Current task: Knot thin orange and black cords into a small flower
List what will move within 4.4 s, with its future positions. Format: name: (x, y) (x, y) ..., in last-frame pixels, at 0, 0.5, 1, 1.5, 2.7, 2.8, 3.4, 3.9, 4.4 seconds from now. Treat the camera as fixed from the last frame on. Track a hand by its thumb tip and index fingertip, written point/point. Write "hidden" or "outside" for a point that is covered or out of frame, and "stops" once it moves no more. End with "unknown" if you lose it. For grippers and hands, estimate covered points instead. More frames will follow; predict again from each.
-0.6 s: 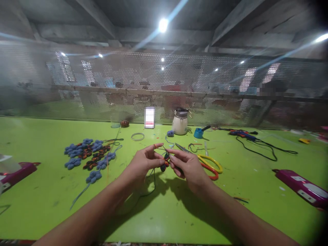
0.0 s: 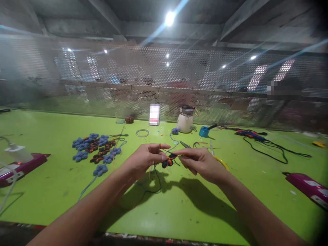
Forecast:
orange and black yarn flower with trailing cord: (168, 162) (167, 164) (169, 169) (167, 157) (164, 163) (165, 162) (165, 160) (166, 161) (167, 158)
green-handled crochet hook: (179, 157) (179, 160) (178, 165) (174, 158) (177, 159) (177, 159) (178, 160) (175, 158) (177, 157)
left hand: (169, 159)/(172, 148) (169, 160)/(172, 151) (172, 165)/(174, 157) (166, 157)/(175, 147) (167, 160)/(168, 153) (167, 160)/(171, 145) (167, 158)/(171, 143) (166, 161)/(171, 149) (169, 155)/(172, 141)
right hand: (179, 160)/(171, 155) (184, 161)/(173, 159) (187, 166)/(172, 165) (173, 160)/(168, 159) (176, 162)/(166, 156) (176, 161)/(168, 155) (175, 159)/(169, 154) (176, 159)/(170, 154) (176, 157)/(171, 151)

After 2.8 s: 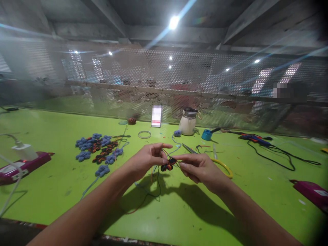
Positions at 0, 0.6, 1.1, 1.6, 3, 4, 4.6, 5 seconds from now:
green-handled crochet hook: (180, 162) (181, 164) (179, 161) (181, 160) (192, 158) (185, 163) (181, 159) (186, 168)
left hand: (171, 163)/(174, 148) (170, 161)/(174, 146) (169, 164)/(175, 152) (172, 158)/(175, 144) (174, 157)/(174, 144) (176, 158)/(168, 133) (180, 158)/(170, 134) (180, 163)/(167, 136)
right hand: (179, 165)/(170, 158) (178, 162)/(172, 156) (179, 162)/(172, 156) (179, 160)/(174, 154) (189, 159)/(181, 155) (181, 159)/(176, 154) (180, 162)/(173, 155) (180, 162)/(173, 156)

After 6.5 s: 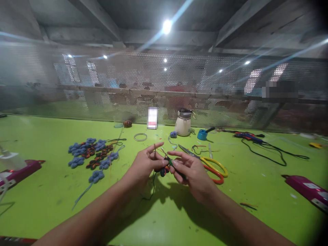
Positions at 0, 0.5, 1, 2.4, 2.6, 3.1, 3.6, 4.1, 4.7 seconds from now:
orange and black yarn flower with trailing cord: (165, 169) (163, 170) (164, 169) (161, 171) (161, 174) (162, 170) (166, 167) (158, 162) (164, 170)
green-handled crochet hook: (174, 168) (178, 161) (185, 160) (184, 165) (180, 164) (177, 161) (176, 165) (187, 161) (177, 161)
left hand: (171, 162)/(164, 143) (170, 162)/(164, 144) (170, 161)/(162, 141) (167, 165)/(172, 148) (169, 167)/(173, 151) (171, 163)/(171, 144) (171, 162)/(170, 139) (162, 157)/(166, 140) (171, 166)/(174, 146)
right hand: (171, 161)/(167, 154) (178, 163)/(172, 159) (183, 161)/(175, 160) (185, 168)/(179, 167) (181, 167)/(176, 166) (178, 163)/(173, 162) (174, 158)/(171, 160) (183, 164)/(177, 160) (176, 160)/(171, 157)

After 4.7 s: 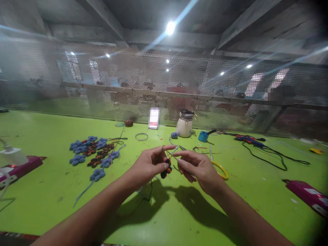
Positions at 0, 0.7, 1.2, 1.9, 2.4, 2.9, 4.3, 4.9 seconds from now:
orange and black yarn flower with trailing cord: (166, 170) (168, 169) (168, 172) (165, 172) (164, 172) (160, 173) (161, 168) (160, 173)
green-handled crochet hook: (179, 162) (174, 167) (173, 166) (172, 163) (175, 171) (170, 166) (181, 160) (176, 160)
left hand: (174, 166)/(176, 147) (172, 178)/(177, 152) (171, 180)/(177, 154) (166, 173)/(175, 159) (174, 166)/(174, 157) (170, 168)/(172, 154) (168, 160)/(169, 146) (171, 166)/(170, 140)
right hand: (178, 161)/(173, 157) (172, 165)/(166, 157) (166, 165)/(169, 168) (169, 162)/(172, 168) (170, 160)/(169, 166) (169, 163)/(167, 162) (178, 162)/(173, 159) (176, 161)/(172, 161)

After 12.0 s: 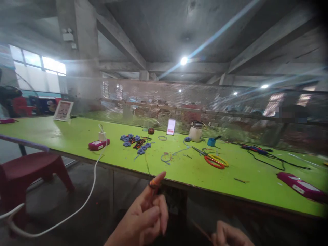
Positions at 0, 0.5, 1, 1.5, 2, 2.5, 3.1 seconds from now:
orange and black yarn flower with trailing cord: hidden hidden hidden (200, 240) (193, 203) (190, 172) (190, 153)
green-handled crochet hook: hidden hidden (193, 223) (199, 210) (202, 202) (198, 171) (198, 154)
left hand: (161, 212)/(167, 186) (170, 223)/(177, 197) (172, 210)/(177, 215) (197, 219)/(189, 184) (201, 211)/(183, 165) (195, 175)/(179, 144) (195, 154)/(183, 129)

